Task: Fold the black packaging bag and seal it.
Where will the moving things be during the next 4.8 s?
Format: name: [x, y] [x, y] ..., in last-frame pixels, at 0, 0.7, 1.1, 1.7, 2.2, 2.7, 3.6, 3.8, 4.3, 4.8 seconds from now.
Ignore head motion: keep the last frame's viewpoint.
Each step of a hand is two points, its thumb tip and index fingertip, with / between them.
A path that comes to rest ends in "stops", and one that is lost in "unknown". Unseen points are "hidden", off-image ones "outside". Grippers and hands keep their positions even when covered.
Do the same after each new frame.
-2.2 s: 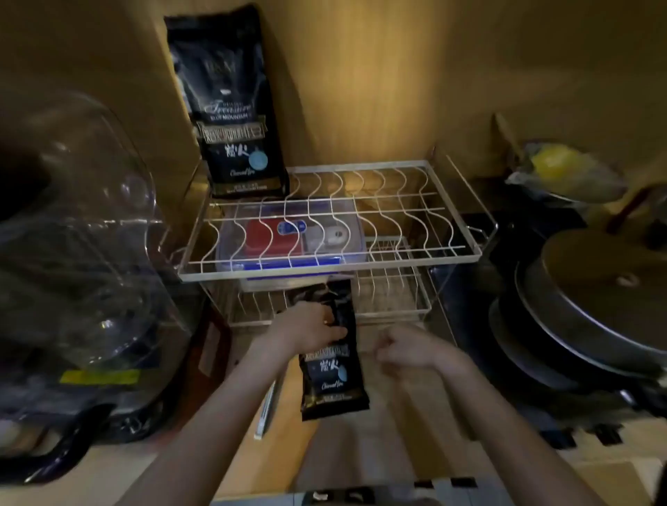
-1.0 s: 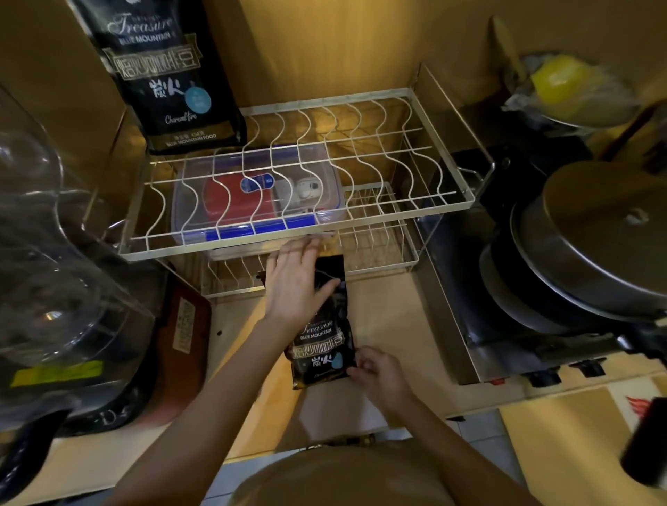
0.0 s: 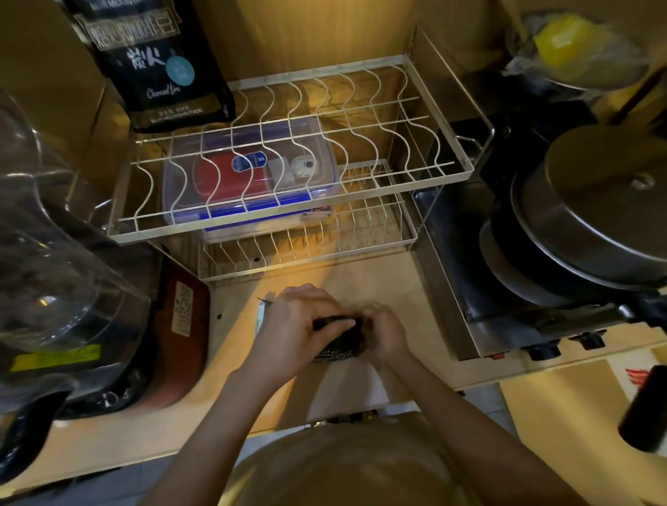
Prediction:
black coffee bag: [338, 338] [335, 329] [318, 305] [319, 288] [331, 289] [332, 277] [340, 294] [345, 303] [345, 302] [338, 310]
left hand: [353, 321]/[354, 315] [342, 295]/[345, 294] [338, 244]/[339, 243] [315, 352]/[300, 345] [319, 353]/[311, 349] [309, 331]/[298, 339] [314, 340]/[304, 347] [320, 352]/[312, 350] [325, 339]/[320, 344] [329, 303]/[325, 284]
right hand: [358, 326]/[350, 317] [355, 317]/[349, 317] [348, 314]/[329, 274] [335, 287]/[332, 276] [344, 283]/[345, 281] [353, 277]/[362, 276] [331, 283]/[329, 277] [325, 285]/[330, 275] [333, 261]/[329, 264] [322, 275]/[324, 275]

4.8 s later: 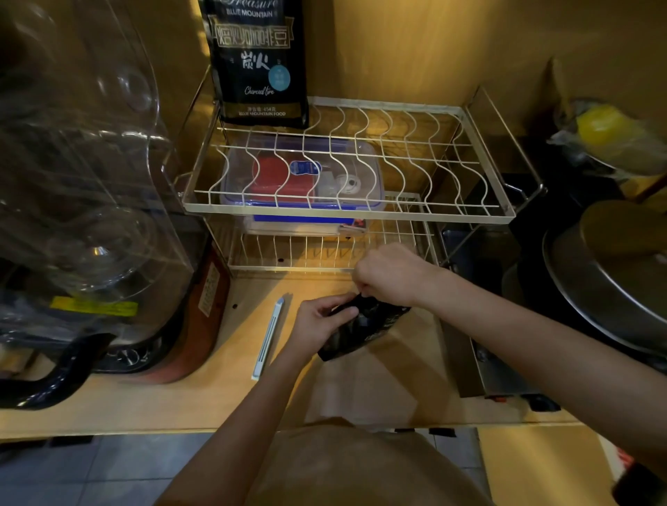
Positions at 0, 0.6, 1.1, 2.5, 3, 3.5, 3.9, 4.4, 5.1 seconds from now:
black coffee bag: [365, 319] [365, 314] [362, 308] [343, 293] [348, 297] [351, 299] [345, 299] [347, 302] [344, 314]
left hand: [356, 311]/[354, 293] [352, 319]/[351, 289] [350, 315]/[345, 290] [348, 315]/[328, 282] [348, 296]/[340, 281] [348, 293]/[347, 285] [325, 288]/[331, 293] [325, 277]/[315, 263] [330, 291]/[331, 289]
right hand: [360, 282]/[360, 283] [366, 275]/[361, 270] [360, 280]/[353, 277] [357, 323]/[361, 278] [360, 309]/[363, 282] [357, 299]/[356, 279] [367, 289]/[358, 297] [377, 280]/[383, 274] [369, 293]/[369, 287]

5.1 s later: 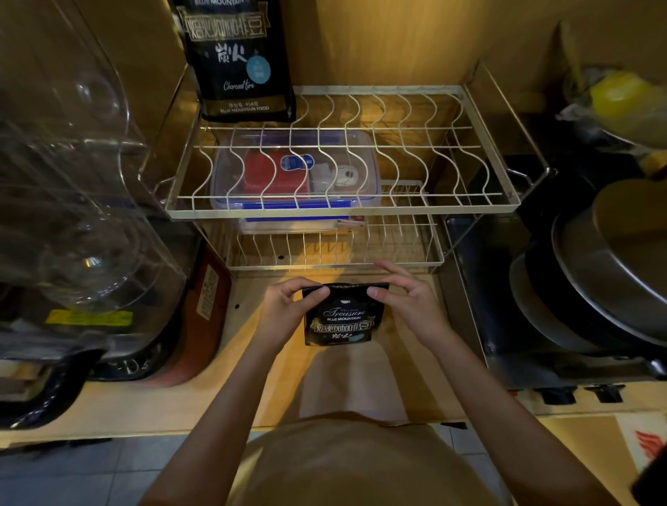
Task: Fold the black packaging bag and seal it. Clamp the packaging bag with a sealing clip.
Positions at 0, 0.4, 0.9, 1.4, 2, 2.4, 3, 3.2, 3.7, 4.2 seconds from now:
light blue sealing clip: [266, 326] [266, 326] [271, 330] [248, 324] [304, 294] [329, 294] [339, 286] [339, 288] [356, 288] [361, 289]
left hand: [326, 291]/[327, 288] [305, 301]/[299, 279] [267, 362]/[260, 351] [243, 346]/[247, 339] [283, 280]/[288, 307] [301, 265]/[290, 294] [307, 266]/[305, 296] [326, 290]/[325, 280] [326, 291]/[328, 276] [347, 293]/[350, 278]

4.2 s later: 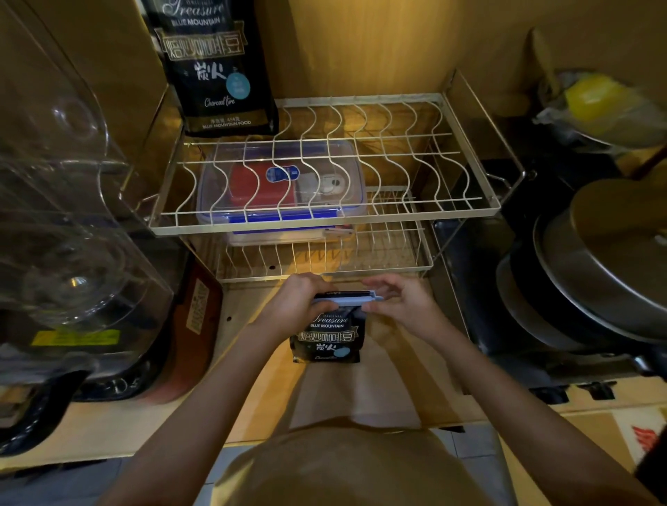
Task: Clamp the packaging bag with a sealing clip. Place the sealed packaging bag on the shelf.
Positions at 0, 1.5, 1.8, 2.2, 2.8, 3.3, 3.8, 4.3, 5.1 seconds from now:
black coffee bag: [330, 331] [332, 337] [335, 337] [335, 338] [329, 333] [332, 249] outside [328, 17] [315, 35]
light blue sealing clip: [342, 299] [346, 309] [349, 309] [343, 309] [332, 305] [342, 188] outside outside outside
left hand: [337, 302]/[339, 286] [334, 308]/[338, 291] [336, 309]/[338, 293] [339, 310]/[336, 291] [312, 372]/[302, 324] [302, 309]/[296, 248] [297, 57]/[289, 12] [304, 64]/[266, 0] [338, 66]/[312, 1]
right hand: [363, 306]/[361, 283] [369, 312]/[376, 313] [372, 314]/[379, 315] [355, 370]/[350, 330] [352, 366]/[353, 327] [367, 301]/[358, 263] [387, 52]/outside [351, 70]/[371, 33] [357, 19]/outside

